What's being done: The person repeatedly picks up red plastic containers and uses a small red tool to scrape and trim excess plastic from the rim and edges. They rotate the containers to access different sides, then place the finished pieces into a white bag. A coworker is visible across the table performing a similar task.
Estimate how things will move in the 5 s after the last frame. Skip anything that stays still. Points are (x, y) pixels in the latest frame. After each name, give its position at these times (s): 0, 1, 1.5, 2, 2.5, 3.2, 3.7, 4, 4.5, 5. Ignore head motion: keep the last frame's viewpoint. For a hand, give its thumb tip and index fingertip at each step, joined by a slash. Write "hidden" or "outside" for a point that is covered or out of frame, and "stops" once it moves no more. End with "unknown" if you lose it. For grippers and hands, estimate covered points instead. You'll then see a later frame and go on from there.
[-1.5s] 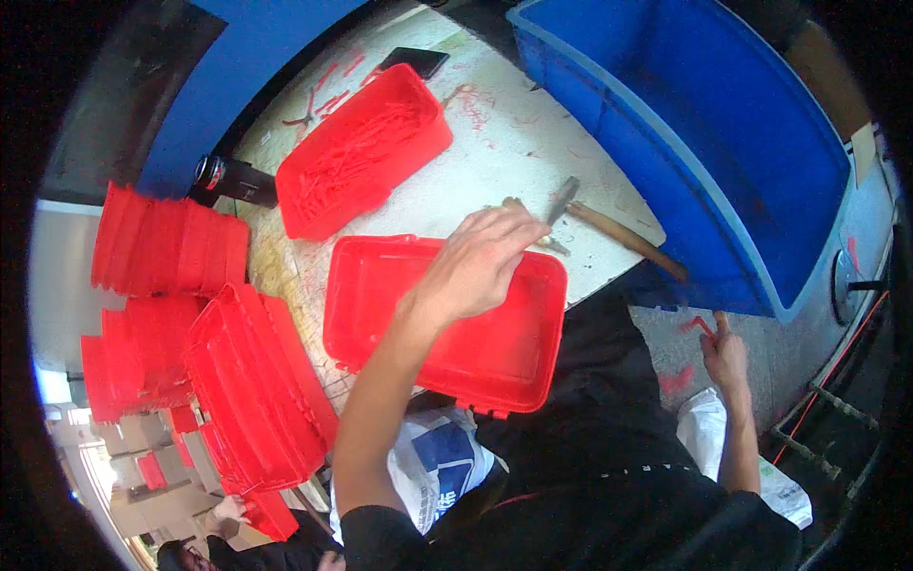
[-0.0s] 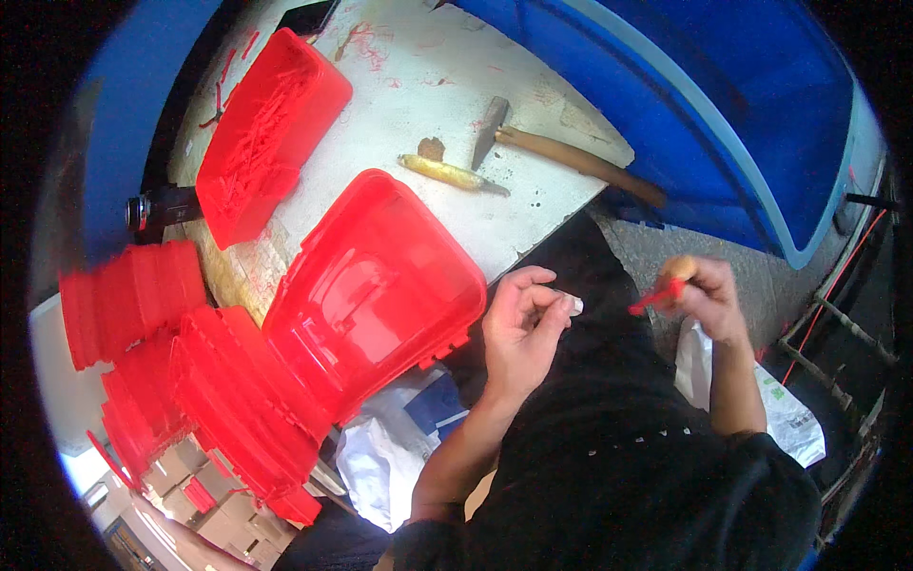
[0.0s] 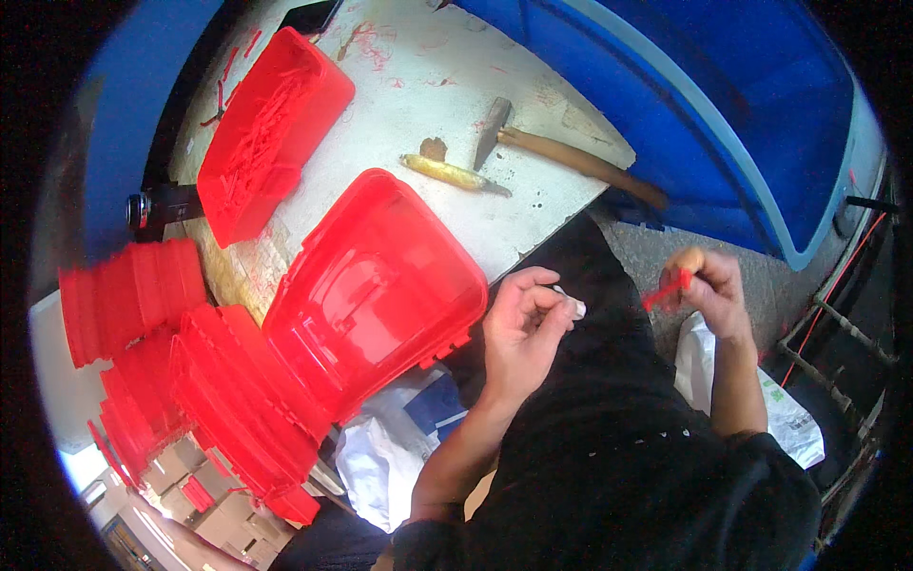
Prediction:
V-shaped red plastic sprue: (669, 290) (501, 138) stops
tan adhesive bandage: (576, 307) (564, 318) (555, 338) (562, 344) (548, 328) (542, 350) (523, 313) (528, 320) (535, 336) (552, 326)
left hand: (568, 304)/(552, 274) (551, 344)/(528, 281) (572, 348)/(545, 306) (572, 341)/(546, 322) (542, 328)/(529, 328) (551, 319)/(555, 346) (526, 298)/(552, 295) (533, 303)/(561, 315) (546, 322)/(571, 289) (570, 332)/(520, 253)
right hand: (670, 278)/(663, 283) (581, 298)/(580, 281) (571, 344)/(570, 335) (575, 351)/(572, 341) (578, 349)/(566, 340) (581, 363)/(556, 352) (553, 353)/(549, 347) (555, 348)/(535, 320) (551, 357)/(543, 344) (560, 328)/(559, 317)

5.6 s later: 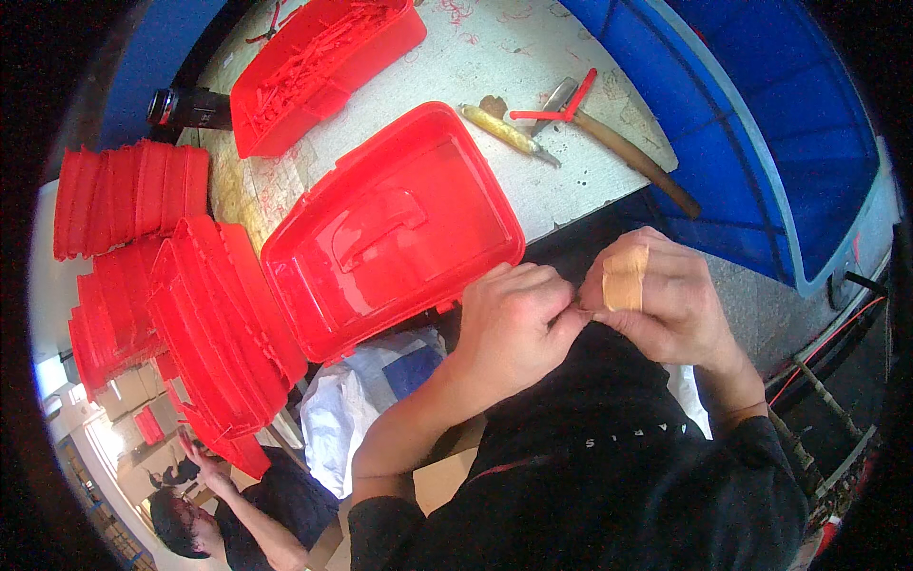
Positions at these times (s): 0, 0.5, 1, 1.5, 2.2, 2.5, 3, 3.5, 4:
red plastic toolbox lid: (389, 230) (389, 230) (389, 230) (389, 230) (389, 230) (384, 236) (273, 201) (296, 241) (364, 230)
tan adhesive bandage: (583, 310) (573, 333) (584, 323) (587, 332) (590, 355) hidden hidden hidden hidden
left hand: (579, 311)/(557, 310) (587, 313)/(589, 332) (589, 299)/(598, 314) (592, 334)/(576, 349) (575, 343)/(551, 340) (430, 333)/(424, 302) (226, 264)/(235, 248) (294, 287)/(287, 276) (417, 289)/(417, 258)
right hand: (598, 315)/(599, 303) (597, 347)/(579, 317) (584, 334)/(587, 293) (591, 340)/(594, 320) (582, 312)/(582, 291) (587, 253)/(592, 226) (563, 180)/(559, 163) (457, 62)/(452, 56) (343, 76)/(350, 60)

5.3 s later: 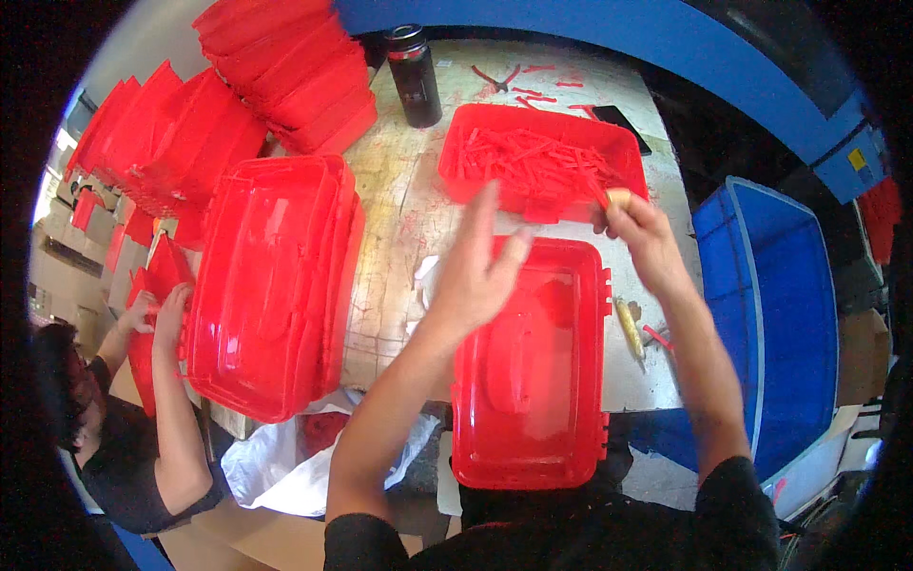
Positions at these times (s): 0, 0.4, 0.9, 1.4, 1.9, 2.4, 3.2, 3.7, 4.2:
red plastic toolbox lid: (529, 363) (529, 363) (529, 363) (529, 363) (529, 363) (552, 382) (549, 388) stops
bunch of small red plastic strips: (599, 193) (586, 285) (535, 396) (538, 391) (564, 311) hidden hidden hidden hidden
left hand: (517, 242)/(501, 197) (566, 307)/(571, 276) (524, 318)/(532, 309) (479, 319)/(487, 310) (506, 295)/(515, 266) (517, 289)/(509, 271) (527, 291)/(509, 276) (516, 286)/(511, 274) (523, 285)/(517, 268)
right hand: (605, 206)/(593, 213) (587, 305)/(578, 303) (603, 349)/(600, 325) (558, 400)/(545, 389) (576, 318)/(576, 312) (543, 278)/(557, 277) (538, 284)/(554, 285) stops

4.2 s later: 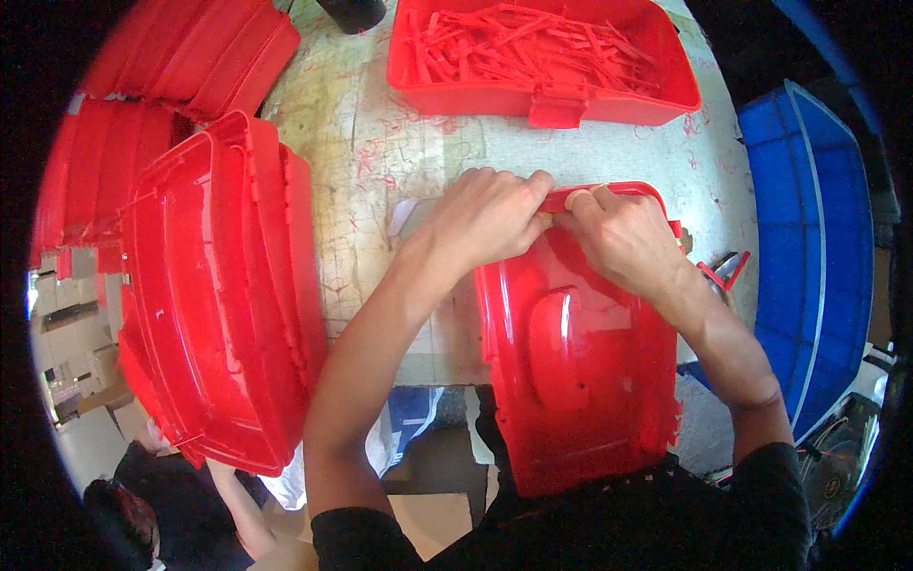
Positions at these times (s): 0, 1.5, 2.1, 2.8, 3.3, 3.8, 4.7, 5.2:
red plastic toolbox lid: (579, 340) (588, 335) (600, 321) (592, 288) (560, 368) (550, 316) (550, 338) (561, 355)
yellow-handled trimming knife: (680, 256) (680, 256) (680, 256) (680, 256) (680, 256) (680, 256) (714, 322) (695, 327)
wooden-handled hammer: (722, 281) (722, 281) (722, 281) (722, 281) (707, 277) (699, 190) (732, 237) (732, 237)
left hand: (540, 219)/(529, 196) (531, 205)/(527, 188) (527, 187)/(525, 179) (507, 182)/(507, 154) (553, 281)/(574, 231) (529, 261)/(495, 249) (595, 248)/(581, 212) (626, 254)/(616, 236)
right hand: (567, 221)/(585, 216) (575, 202)/(580, 204) (570, 186)/(577, 185) (544, 179)/(549, 160) (718, 305)/(729, 299) (706, 206)/(712, 199) (714, 307)/(719, 297) (689, 345)/(687, 325)

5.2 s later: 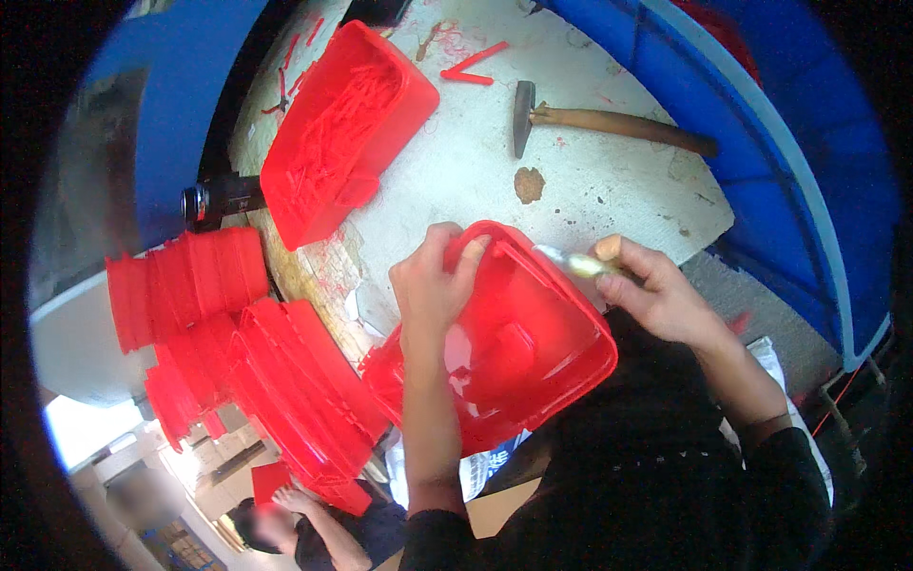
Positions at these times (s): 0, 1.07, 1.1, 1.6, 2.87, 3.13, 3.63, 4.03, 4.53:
yellow-handled trimming knife: (582, 264) (558, 265) (558, 263) (595, 273) (665, 341) (583, 243) (617, 263) (599, 245) (635, 272)
left hand: (477, 240)/(454, 236) (490, 248)/(463, 245) (491, 247)/(463, 244) (487, 238)/(462, 243) (492, 236)/(468, 238) (498, 233)/(476, 235) (502, 224)/(479, 224) (501, 223)/(479, 223) (500, 221)/(478, 214)
right hand: (602, 281)/(590, 260) (572, 275)/(567, 265) (572, 273)/(566, 263) (599, 277)/(592, 272) (674, 352)/(658, 328) (610, 260)/(581, 241) (650, 286)/(614, 262) (632, 265)/(601, 245) (670, 295)/(631, 270)

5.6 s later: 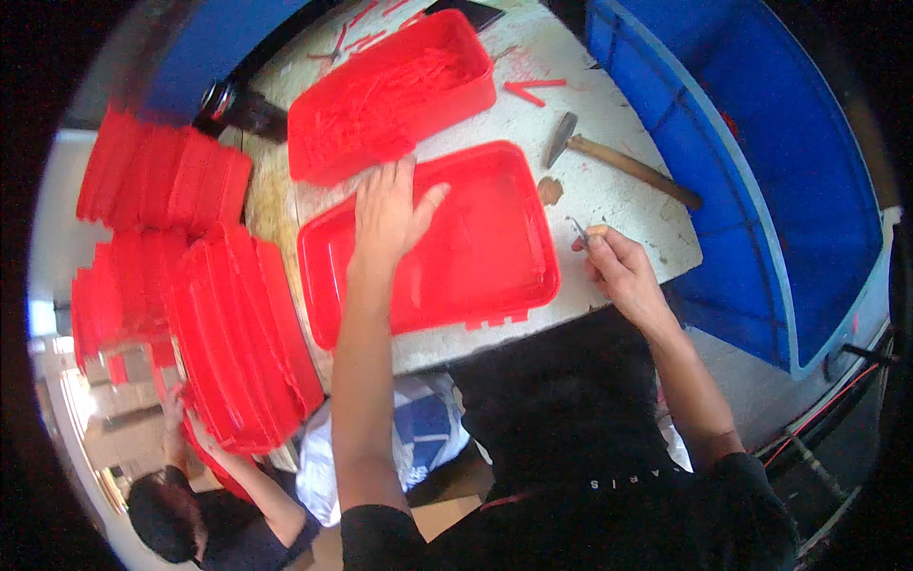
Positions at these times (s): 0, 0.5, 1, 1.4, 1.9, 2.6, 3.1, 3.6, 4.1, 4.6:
red plastic toolbox lid: (432, 246) (435, 277) (439, 273) (447, 267) (459, 265) (454, 257) (445, 259) (439, 257) (460, 230) (460, 230)
yellow-handled trimming knife: (583, 236) (547, 223) (555, 364) (565, 197) (590, 233) (592, 256) (606, 292) (645, 232) (676, 201) (671, 252)
left hand: (437, 185)/(406, 159) (441, 195)/(412, 188) (442, 191)/(411, 185) (452, 185)/(423, 180) (459, 178)/(432, 170) (454, 180)/(425, 173) (454, 184)/(422, 179) (437, 182)/(410, 163) (376, 426)/(372, 429) (449, 408)/(434, 411)
right hand: (592, 239)/(578, 252) (553, 226)/(546, 237) (566, 365)/(564, 364) (580, 206)/(584, 207) (601, 239)/(609, 245) (572, 266)/(580, 238) (576, 315)/(572, 281) (638, 242)/(636, 218) (689, 197)/(685, 170) (687, 296)/(684, 283)

